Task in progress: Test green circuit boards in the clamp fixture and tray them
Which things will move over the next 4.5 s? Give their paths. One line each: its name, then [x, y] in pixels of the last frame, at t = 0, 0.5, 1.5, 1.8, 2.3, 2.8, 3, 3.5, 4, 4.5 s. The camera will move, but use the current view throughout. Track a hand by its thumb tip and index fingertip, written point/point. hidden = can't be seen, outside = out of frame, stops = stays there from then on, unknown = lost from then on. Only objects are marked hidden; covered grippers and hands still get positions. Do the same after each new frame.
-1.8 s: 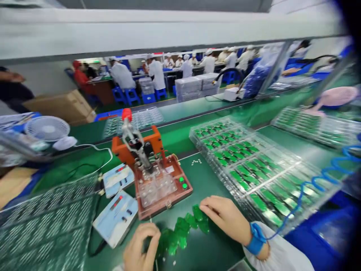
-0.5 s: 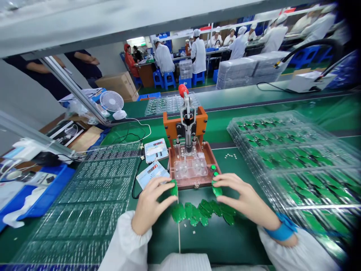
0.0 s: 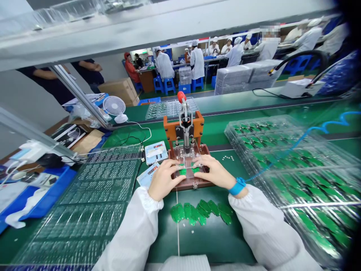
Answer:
red-handled clamp lever: [182, 96] [182, 96] [183, 116] [184, 142] [186, 142] stops
left hand: [184, 175]/[184, 169] [183, 174]/[183, 169] [210, 212]/[213, 203] [212, 212]/[213, 204] [213, 209]/[212, 206] [168, 171]/[167, 166] [162, 181]/[161, 157] [163, 184]/[162, 157] [157, 186]/[158, 158] [157, 188]/[159, 159]
right hand: [194, 174]/[193, 169] [195, 174]/[194, 171] [188, 107]/[169, 91] [192, 154]/[176, 142] [190, 163]/[181, 156] [191, 163]/[184, 156] stops

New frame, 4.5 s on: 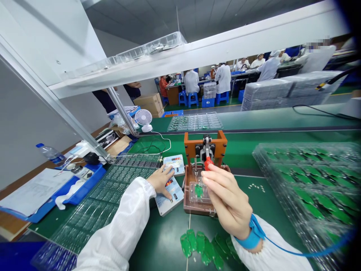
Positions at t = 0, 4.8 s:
red-handled clamp lever: [208, 164] [216, 174]
right hand: [210, 188]/[203, 179] [214, 187]/[204, 172]

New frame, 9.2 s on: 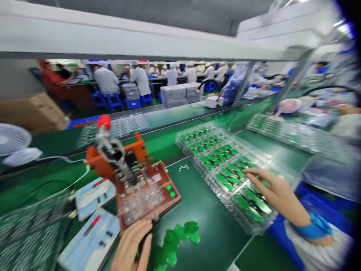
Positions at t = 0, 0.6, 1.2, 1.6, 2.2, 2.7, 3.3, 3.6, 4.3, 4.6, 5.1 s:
red-handled clamp lever: [104, 122] [104, 122] [104, 122] [104, 122] [104, 122] [104, 122] [104, 122] [104, 122] [76, 193] [111, 187] [124, 180]
green circuit board: hidden outside outside [135, 210] [136, 212] [134, 208] [132, 211] stops
green circuit board: hidden [188, 229] [183, 224] [169, 218] [146, 209] [147, 204] [142, 207] [136, 212] stops
right hand: [246, 177]/[242, 174] [191, 235]/[185, 227] [189, 222]/[181, 217] [173, 213]/[168, 213] [151, 191]/[149, 191] [149, 191]/[148, 186] [151, 188]/[151, 185] [155, 150]/[154, 142] [96, 187]/[30, 175] [129, 204]/[85, 212] [136, 205]/[108, 209]

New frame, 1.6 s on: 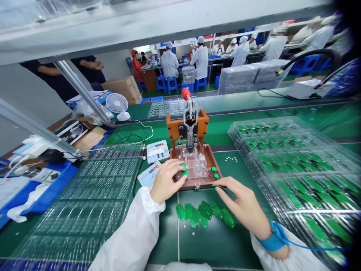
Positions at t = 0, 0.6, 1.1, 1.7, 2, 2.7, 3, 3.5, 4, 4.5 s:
red-handled clamp lever: [186, 93] [186, 93] [186, 93] [186, 93] [186, 93] [188, 126] [189, 139] stops
green circuit board: [221, 186] [199, 171] [197, 169] [196, 168] stops
left hand: [184, 174]/[185, 171] [183, 175]/[186, 173] [185, 174]/[186, 172] [188, 184]/[190, 188] [209, 210]/[212, 206] [211, 212]/[211, 206] [212, 211]/[211, 205] [212, 209]/[208, 206] [180, 181]/[181, 186] [164, 182]/[162, 156]
right hand: [218, 187]/[213, 186] [199, 163]/[197, 162] [197, 163]/[196, 159] [199, 160]/[199, 159] [216, 127]/[216, 120] [198, 129]/[177, 106] [199, 156]/[183, 144] [197, 163]/[189, 152] stops

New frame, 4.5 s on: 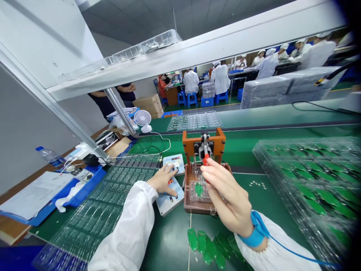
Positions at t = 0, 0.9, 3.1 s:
red-handled clamp lever: [206, 160] [207, 161] [211, 172]

